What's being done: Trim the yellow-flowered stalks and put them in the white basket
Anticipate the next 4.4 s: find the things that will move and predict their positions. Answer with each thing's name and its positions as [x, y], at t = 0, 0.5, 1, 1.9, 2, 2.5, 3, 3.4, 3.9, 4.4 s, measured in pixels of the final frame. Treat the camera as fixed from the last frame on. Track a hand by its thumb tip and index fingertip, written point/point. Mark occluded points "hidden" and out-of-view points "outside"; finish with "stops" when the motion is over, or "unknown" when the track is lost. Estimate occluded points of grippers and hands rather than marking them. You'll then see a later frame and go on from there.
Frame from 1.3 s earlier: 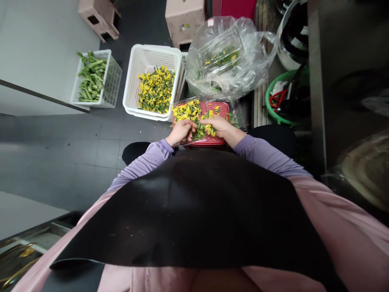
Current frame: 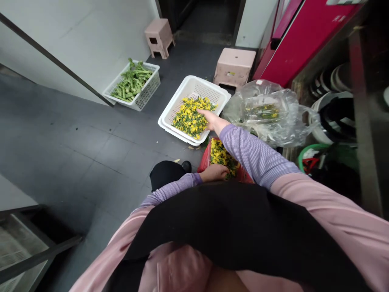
bunch of yellow-flowered stalks: hidden hidden [235, 153] [258, 152] [259, 155] [237, 156] [236, 160] [238, 169] [260, 161] [247, 169]
left hand: [224, 173]/[228, 176] [223, 160]/[225, 162] [228, 152]/[229, 154] [228, 160]/[231, 160] [230, 158]/[229, 159] [236, 158]/[235, 157] [230, 161]/[234, 164] [230, 167]/[232, 172] [230, 155]/[227, 155] [235, 161]/[233, 160]

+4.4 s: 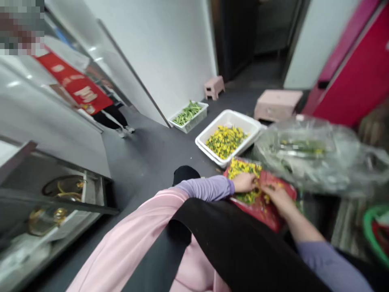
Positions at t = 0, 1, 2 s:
bunch of yellow-flowered stalks: [265, 193] [251, 188] [243, 186]
left hand: [255, 184]/[254, 183] [250, 189]/[245, 190] [242, 182]/[240, 185]
right hand: [256, 183]/[259, 183] [245, 191]/[251, 183] [241, 186]/[244, 188]

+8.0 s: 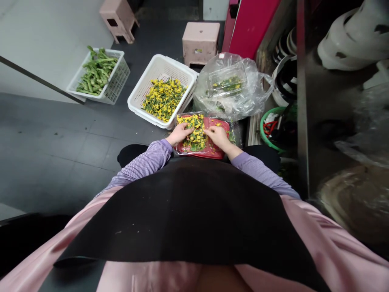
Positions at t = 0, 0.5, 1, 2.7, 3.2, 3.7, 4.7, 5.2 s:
bunch of yellow-flowered stalks: [204, 132] [199, 137] [200, 138] [215, 135] [208, 133] [206, 135] [206, 140] [201, 138]
left hand: [196, 129]/[194, 130] [195, 130]/[193, 131] [197, 136]/[195, 136] [197, 134]/[196, 132] [206, 136]/[204, 137] [206, 136]/[204, 136] [200, 127]/[201, 127] unknown
right hand: [201, 132]/[207, 136] [201, 142]/[199, 140] [197, 137]/[202, 137] [207, 123]/[211, 129] [202, 130]/[206, 134] [202, 130]/[205, 134] [199, 134]/[203, 136] [197, 139]/[202, 141]

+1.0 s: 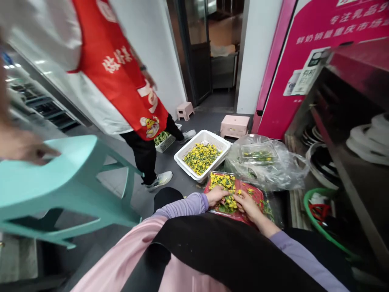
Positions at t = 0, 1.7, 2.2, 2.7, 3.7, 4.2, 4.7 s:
bunch of yellow-flowered stalks: [235, 197] [251, 198] [243, 193] [241, 196] [240, 202] [235, 197] [241, 196]
left hand: [231, 194]/[228, 194] [231, 192]/[230, 189] [241, 196]/[239, 197] [242, 197]/[239, 196] [235, 186]/[236, 186] unknown
right hand: [231, 195]/[237, 197] [242, 184]/[246, 190] [237, 189]/[241, 194] [237, 189]/[240, 194] [233, 192]/[238, 196] [231, 197]/[236, 201] [234, 194]/[239, 196]

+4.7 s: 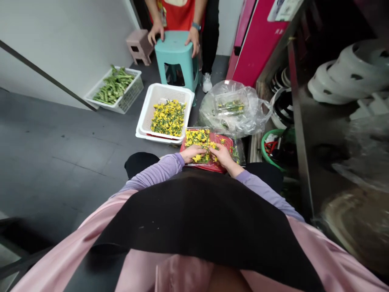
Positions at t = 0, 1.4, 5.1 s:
left hand: [211, 152]/[205, 153] [202, 137]/[204, 140] [187, 149]/[183, 149]
right hand: [206, 148]/[210, 149] [199, 147]/[204, 148] [141, 127]/[142, 126]

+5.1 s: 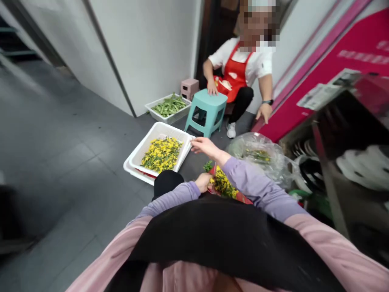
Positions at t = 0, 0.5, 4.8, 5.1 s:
green basket of tools: [301, 199] [307, 203] [221, 101] [221, 101]
left hand: [217, 176]/[213, 175] [229, 182]/[226, 181] [222, 180]/[220, 180] [221, 176]/[222, 176]
right hand: [190, 143]/[189, 143] [304, 229]/[302, 224] [217, 129]/[218, 126] [220, 178]/[220, 176]

